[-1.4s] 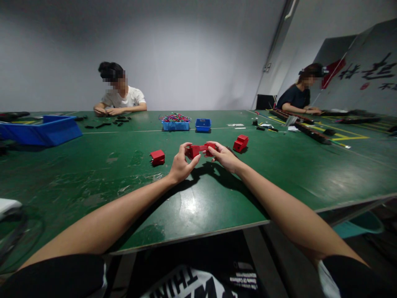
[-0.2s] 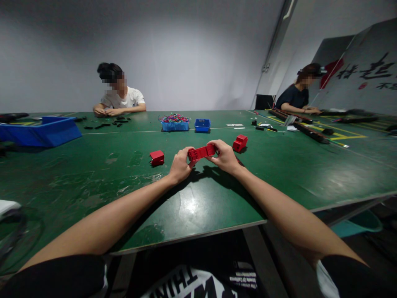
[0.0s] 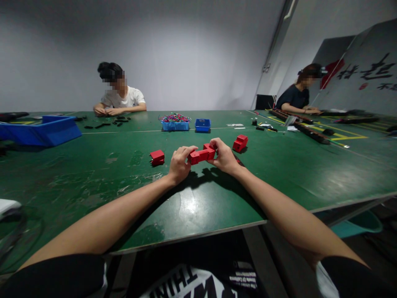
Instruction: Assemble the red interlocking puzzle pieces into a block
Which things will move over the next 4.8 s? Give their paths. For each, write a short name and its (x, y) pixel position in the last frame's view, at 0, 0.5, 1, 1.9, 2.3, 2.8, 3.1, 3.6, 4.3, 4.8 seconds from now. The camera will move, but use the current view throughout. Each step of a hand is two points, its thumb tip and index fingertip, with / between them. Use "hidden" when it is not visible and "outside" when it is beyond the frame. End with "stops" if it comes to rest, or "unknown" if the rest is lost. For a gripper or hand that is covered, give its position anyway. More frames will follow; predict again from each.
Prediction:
large notched red puzzle piece: (202, 155) (201, 151) (197, 148) (205, 161) stops
flat red puzzle piece: (157, 154) (157, 154) (157, 154) (157, 154) (157, 154) (157, 154) (157, 153) (168, 154) (195, 161) hidden
left hand: (191, 158)/(197, 149) (201, 159)/(196, 153) (198, 151)/(197, 161) (203, 161)/(203, 167) (199, 157)/(199, 160) (188, 158)/(178, 155) (184, 157)/(175, 154) (191, 161)/(189, 155) (198, 168)/(199, 152) (197, 167)/(199, 162)
right hand: (208, 158)/(209, 148) (208, 155)/(208, 146) (202, 159)/(203, 139) (202, 157)/(202, 146) (203, 156)/(202, 152) (203, 157)/(201, 153) stops

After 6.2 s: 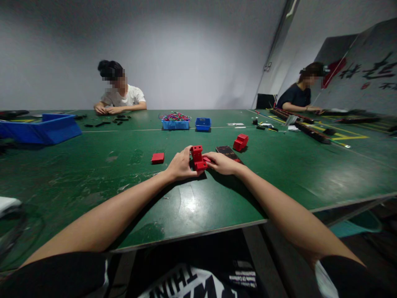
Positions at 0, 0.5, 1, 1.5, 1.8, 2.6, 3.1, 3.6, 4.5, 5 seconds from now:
flat red puzzle piece: (207, 160) (209, 154) (210, 151) (210, 149) (209, 149) (205, 151) (204, 150) (211, 148) stops
right hand: (205, 164)/(199, 161) (206, 154)/(205, 151) (212, 137)/(210, 150) (207, 143)/(208, 148) (208, 144)/(207, 147) (205, 148)/(202, 149) (206, 146)/(205, 149) (210, 140)/(207, 143) (205, 151)/(208, 146) (206, 156)/(207, 144)

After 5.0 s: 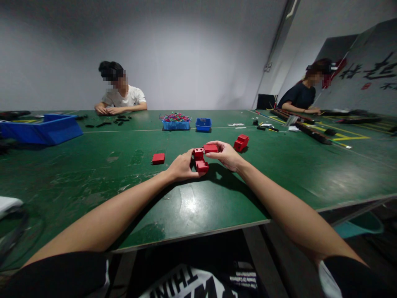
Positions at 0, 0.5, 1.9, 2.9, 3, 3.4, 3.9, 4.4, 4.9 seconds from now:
flat red puzzle piece: (211, 148) (209, 148) (207, 151) stops
right hand: (206, 156)/(208, 145) (207, 149)/(207, 147) (206, 158)/(208, 151) (205, 160)/(206, 153) (205, 160)/(206, 154) (205, 153)/(205, 149) (205, 153)/(210, 153) (205, 153)/(213, 154) (205, 153)/(213, 154)

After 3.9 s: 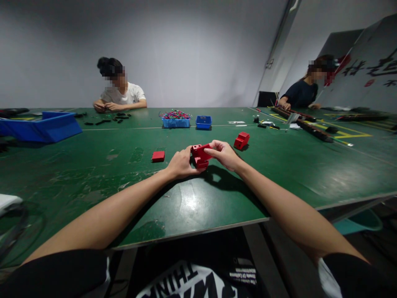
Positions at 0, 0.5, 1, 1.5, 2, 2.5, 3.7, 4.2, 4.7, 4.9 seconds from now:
right hand: (205, 151)/(210, 150) (205, 150)/(213, 151) (205, 150)/(213, 152) (207, 147)/(218, 150) (209, 143)/(217, 147) (208, 143)/(211, 145) (203, 148)/(208, 150) (203, 152)/(208, 152) stops

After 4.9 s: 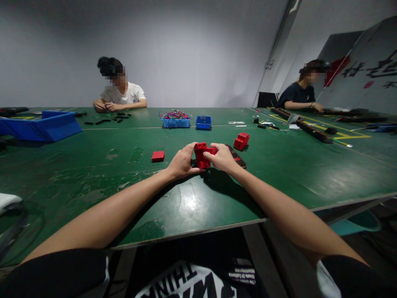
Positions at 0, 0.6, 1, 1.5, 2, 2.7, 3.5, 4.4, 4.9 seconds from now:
right hand: (205, 153)/(210, 156) (205, 152)/(209, 152) (205, 153)/(207, 147) (201, 153)/(204, 143) (203, 148)/(200, 142) (201, 148)/(197, 145) stops

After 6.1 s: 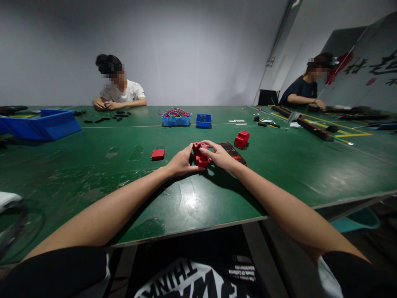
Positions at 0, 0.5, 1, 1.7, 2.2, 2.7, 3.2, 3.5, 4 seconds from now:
flat red puzzle piece: (158, 153) (158, 153) (158, 153) (158, 153) (171, 153) (184, 153) (193, 157) stops
left hand: (204, 169)/(202, 145) (204, 169)/(202, 146) (204, 170)/(202, 146) (202, 161)/(198, 144) (186, 154)/(172, 148) (188, 157)/(188, 146) (195, 162)/(199, 155) (195, 162)/(197, 144) (194, 159)/(197, 158)

